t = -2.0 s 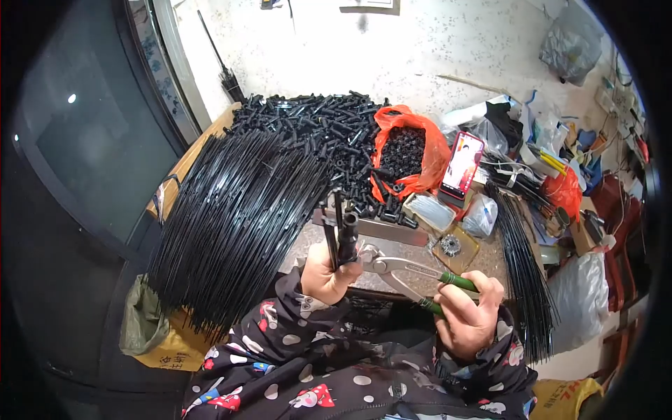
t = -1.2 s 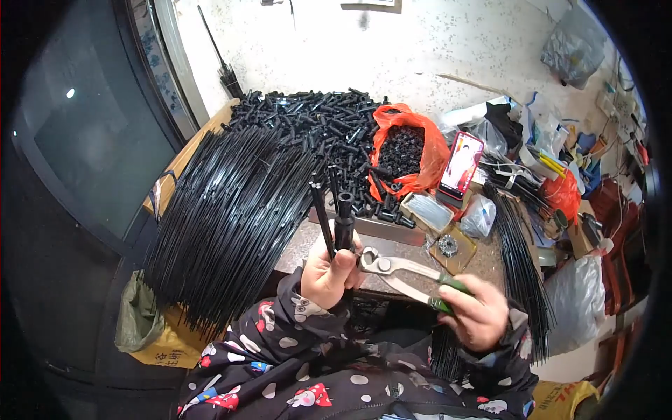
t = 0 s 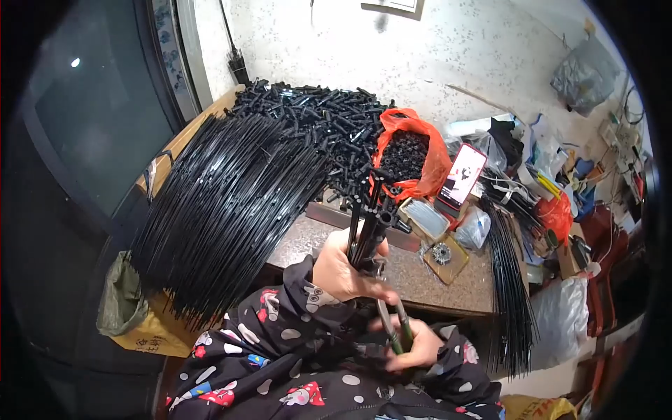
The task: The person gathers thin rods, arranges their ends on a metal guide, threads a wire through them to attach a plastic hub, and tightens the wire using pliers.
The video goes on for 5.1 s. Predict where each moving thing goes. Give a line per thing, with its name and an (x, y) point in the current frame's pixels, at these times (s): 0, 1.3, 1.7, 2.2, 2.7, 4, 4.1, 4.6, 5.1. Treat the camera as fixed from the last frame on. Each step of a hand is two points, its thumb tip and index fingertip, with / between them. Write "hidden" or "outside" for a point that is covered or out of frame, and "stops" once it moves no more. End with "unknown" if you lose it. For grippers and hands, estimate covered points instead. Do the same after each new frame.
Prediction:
green-handled pliers: (392, 315) (444, 235) (431, 239) (474, 244) (476, 259) (395, 305) (394, 305) (389, 311) (394, 291)
wired bundle of thin black rods: (366, 239) (372, 242) (368, 240) (406, 267) (396, 276) (362, 247) (359, 246) (344, 253) (350, 245)
left hand: (396, 302)/(383, 252) (408, 269)/(391, 232) (405, 266)/(390, 245) (432, 297)/(426, 257) (424, 307)/(415, 258) (387, 272)/(372, 258) (388, 269)/(374, 255) (388, 282)/(371, 257) (387, 268)/(371, 241)
right hand: (393, 358)/(387, 329) (445, 257)/(451, 248) (448, 256)/(449, 246) (422, 272)/(432, 268) (413, 286)/(427, 275) (399, 332)/(392, 319) (394, 332)/(386, 309) (382, 333)/(378, 300) (397, 318)/(395, 290)

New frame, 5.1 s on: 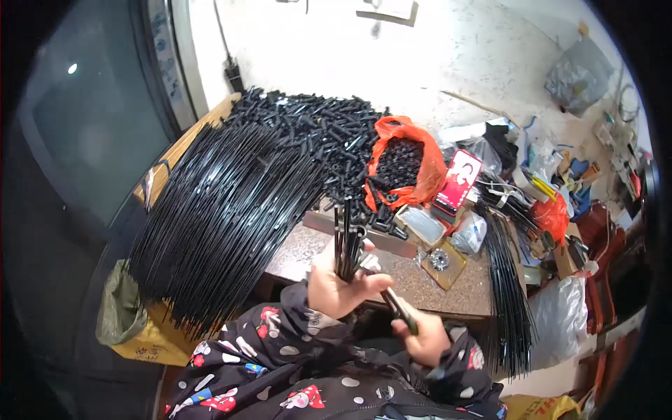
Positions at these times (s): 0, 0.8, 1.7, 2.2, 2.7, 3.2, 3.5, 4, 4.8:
green-handled pliers: (392, 298) (416, 271) stops
wired bundle of thin black rods: (348, 255) (353, 306) (405, 287) (420, 265) (437, 269) (404, 295) (371, 324) (377, 322) (394, 297)
short black plastic hub: hidden hidden hidden hidden hidden (390, 277) (385, 272) (388, 295) (404, 275)
left hand: (385, 277)/(369, 251) (240, 240)/(257, 256) (405, 289)/(402, 278) (395, 215)/(394, 211) (387, 195)/(386, 190) (383, 265)/(389, 257) (384, 271)/(393, 257) (376, 296)/(387, 284) (394, 273)/(404, 267)
right hand: (395, 324)/(393, 298) (467, 353)/(475, 292) (415, 287)/(417, 278) (450, 253)/(443, 250) (457, 255)/(455, 250) (416, 284)/(408, 280) (386, 324)/(379, 315) (396, 309)/(399, 300) (409, 289)/(418, 276)

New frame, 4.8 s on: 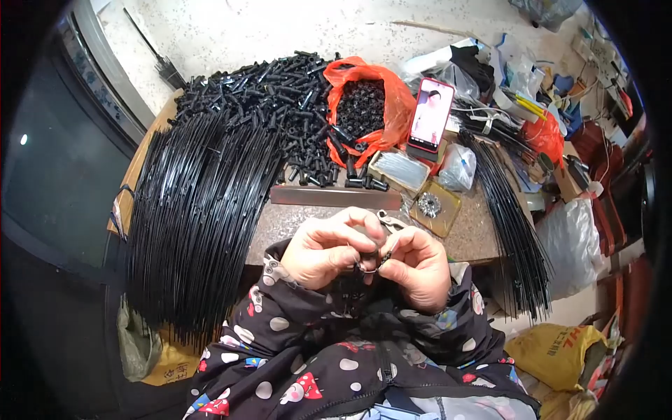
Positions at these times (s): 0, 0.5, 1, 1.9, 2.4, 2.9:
green-handled pliers: (397, 224) (397, 224) (397, 224) (397, 224) (397, 224) (395, 250)
wired bundle of thin black rods: (362, 286) (377, 280) (385, 278) (358, 310) (358, 297) (338, 272)
short black plastic hub: (368, 257) (380, 259) (390, 252) (359, 292) (354, 279) (338, 257)
left hand: (353, 257)/(366, 247) (363, 256)/(363, 234) (375, 269)/(372, 258) (349, 294)/(381, 290) (351, 289)/(361, 267) (333, 250)/(366, 236)
right hand: (383, 269)/(391, 250) (393, 266)/(377, 247) (391, 265)/(392, 241) (365, 309)/(384, 225) (381, 298)/(392, 288) (410, 284)/(407, 275)

